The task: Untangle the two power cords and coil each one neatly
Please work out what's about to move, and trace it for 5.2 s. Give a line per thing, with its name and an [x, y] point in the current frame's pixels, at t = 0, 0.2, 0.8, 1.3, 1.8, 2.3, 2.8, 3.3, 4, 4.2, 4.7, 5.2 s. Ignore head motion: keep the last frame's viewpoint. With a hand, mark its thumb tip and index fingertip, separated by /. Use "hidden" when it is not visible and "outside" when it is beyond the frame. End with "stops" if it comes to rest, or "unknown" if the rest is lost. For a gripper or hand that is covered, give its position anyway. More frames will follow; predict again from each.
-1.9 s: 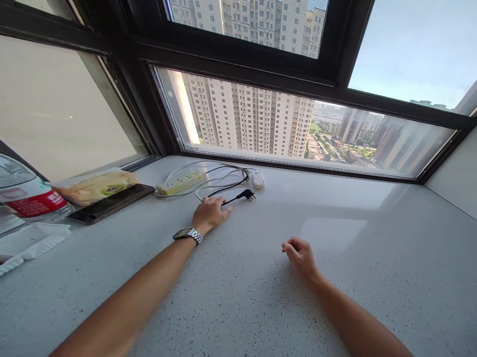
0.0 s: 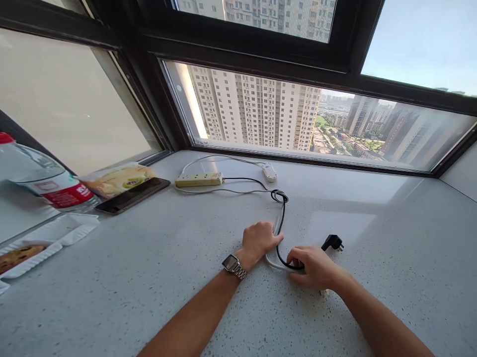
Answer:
white extension cord with small socket: [226, 190] [224, 190] [224, 191] [225, 204] [225, 202] [224, 205] [227, 206] [227, 208] [229, 206] [227, 207] [231, 209] [225, 207]
left hand: [282, 233]/[271, 236] [277, 231]/[273, 236] [284, 219]/[280, 230] [273, 214]/[270, 216] [274, 215]/[273, 218] [272, 212]/[271, 215] [278, 218]/[275, 222] [284, 221]/[283, 222] [272, 223]/[272, 222] [264, 214]/[263, 216] [292, 229]/[281, 242] [260, 200]/[264, 209]
right hand: [295, 277]/[288, 269] [307, 266]/[300, 265] [286, 266]/[299, 270] [306, 279]/[315, 283] [303, 262]/[302, 266] [300, 247]/[301, 259] [298, 245]/[301, 254] [305, 233]/[307, 242] [305, 248]/[319, 251] [309, 247]/[322, 255] [302, 235]/[309, 247] [300, 240]/[310, 247]

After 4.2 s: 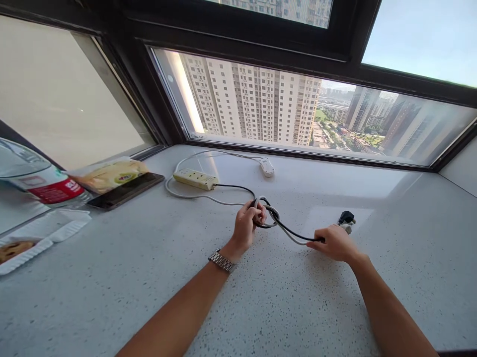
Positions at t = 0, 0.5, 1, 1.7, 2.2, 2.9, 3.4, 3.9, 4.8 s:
cream power strip with black cord: [195, 179] [194, 179] [192, 180] [193, 180] [192, 179] [201, 186] [195, 185] [193, 186] [198, 189]
white extension cord with small socket: [220, 202] [224, 205] [218, 202] [219, 202] [219, 202] [237, 209] [231, 211] [227, 213] [232, 216]
left hand: [261, 210]/[259, 212] [289, 225]/[278, 237] [256, 195]/[261, 205] [259, 210]/[264, 217] [259, 213]/[262, 213] [279, 220]/[278, 227] [274, 216]/[271, 221] [269, 211]/[268, 215] [275, 219]/[273, 220]
right hand: [306, 242]/[320, 250] [299, 230]/[306, 242] [297, 235]/[307, 242] [295, 235]/[301, 240] [298, 238]/[304, 244] [288, 242]/[295, 230] [322, 233]/[327, 214] [314, 238]/[317, 224] [308, 226]/[311, 213]

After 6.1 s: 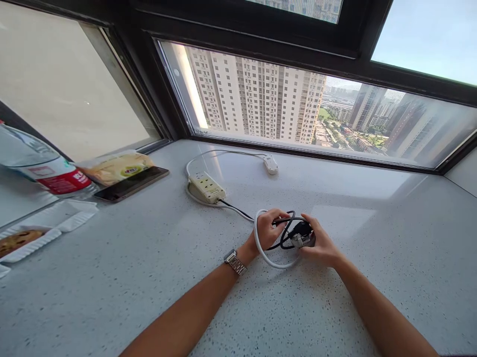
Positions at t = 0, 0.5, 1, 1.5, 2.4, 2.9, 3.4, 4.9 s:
white extension cord with small socket: [241, 214] [246, 215] [247, 216] [243, 217] [244, 219] [242, 219] [242, 219] [228, 217]
left hand: [286, 221]/[289, 219] [293, 227]/[293, 222] [297, 241]/[296, 225] [292, 238]/[291, 233] [293, 237]/[293, 232] [285, 238]/[284, 241] [289, 243]/[285, 246] [273, 207]/[273, 209]
right hand: [302, 249]/[300, 215] [296, 243]/[300, 221] [298, 239]/[299, 228] [305, 237]/[302, 230] [310, 229]/[306, 232] [303, 235]/[302, 213] [300, 244]/[302, 232] [364, 210]/[366, 207]

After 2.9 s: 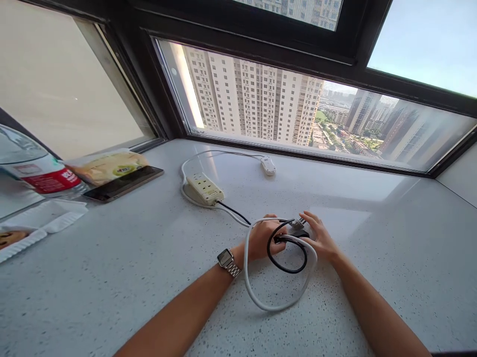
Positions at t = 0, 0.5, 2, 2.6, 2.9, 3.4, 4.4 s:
white extension cord with small socket: [238, 220] [239, 220] [224, 218] [232, 218] [232, 217] [229, 219] [232, 230]
left hand: [282, 240]/[281, 242] [285, 245]/[281, 248] [270, 208]/[270, 210] [279, 221]/[281, 220] [277, 219]/[280, 218] [275, 217]/[274, 219] [278, 212]/[264, 228]
right hand: [300, 236]/[298, 214] [296, 246]/[298, 234] [359, 212]/[362, 209] [412, 232]/[414, 228] [409, 232]/[409, 224] [321, 233]/[322, 227] [355, 218]/[356, 233]

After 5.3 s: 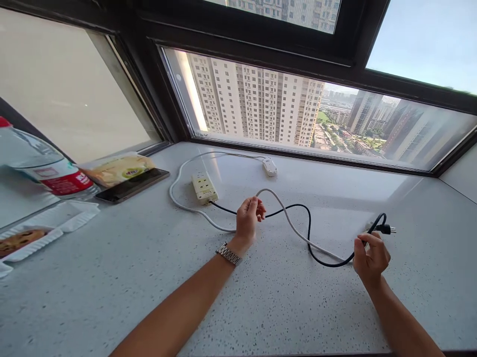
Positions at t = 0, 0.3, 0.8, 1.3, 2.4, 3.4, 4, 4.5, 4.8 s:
white extension cord with small socket: [227, 231] [216, 231] [204, 233] [186, 237] [209, 237] [247, 229] stops
left hand: [258, 196]/[259, 204] [235, 194]/[237, 199] [232, 188]/[235, 203] [232, 189]/[233, 209] [277, 268]/[269, 270] [283, 220]/[283, 216] [293, 230]/[288, 231] [265, 199]/[272, 200] [257, 197]/[259, 201]
right hand: [357, 239]/[358, 238] [361, 236]/[352, 230] [353, 265]/[349, 270] [342, 236]/[336, 233] [425, 245]/[424, 245] [340, 236]/[354, 248] [371, 168]/[370, 174] [275, 239]/[275, 241] [286, 238]/[300, 248]

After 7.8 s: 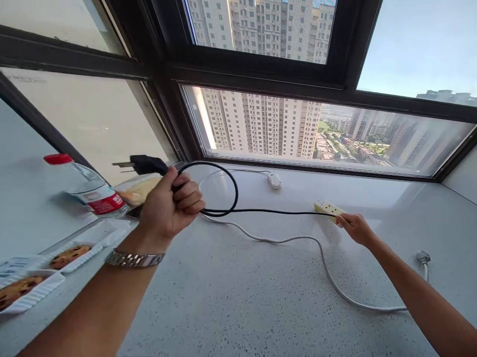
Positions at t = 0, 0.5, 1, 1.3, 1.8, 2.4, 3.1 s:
cream power strip with black cord: [330, 210] [340, 248] [312, 236] [318, 237] [326, 233] [348, 237] [351, 245]
left hand: [175, 171]/[176, 186] [281, 189]/[287, 203] [268, 199]/[262, 215] [269, 200]/[262, 214] [280, 197]/[273, 209] [352, 221]/[340, 224] [332, 262]/[331, 230]
right hand: [335, 216]/[336, 227] [297, 204]/[296, 213] [304, 244]/[306, 219] [346, 253]/[345, 222] [348, 241]/[339, 224] [373, 228]/[354, 217] [358, 232]/[357, 238]

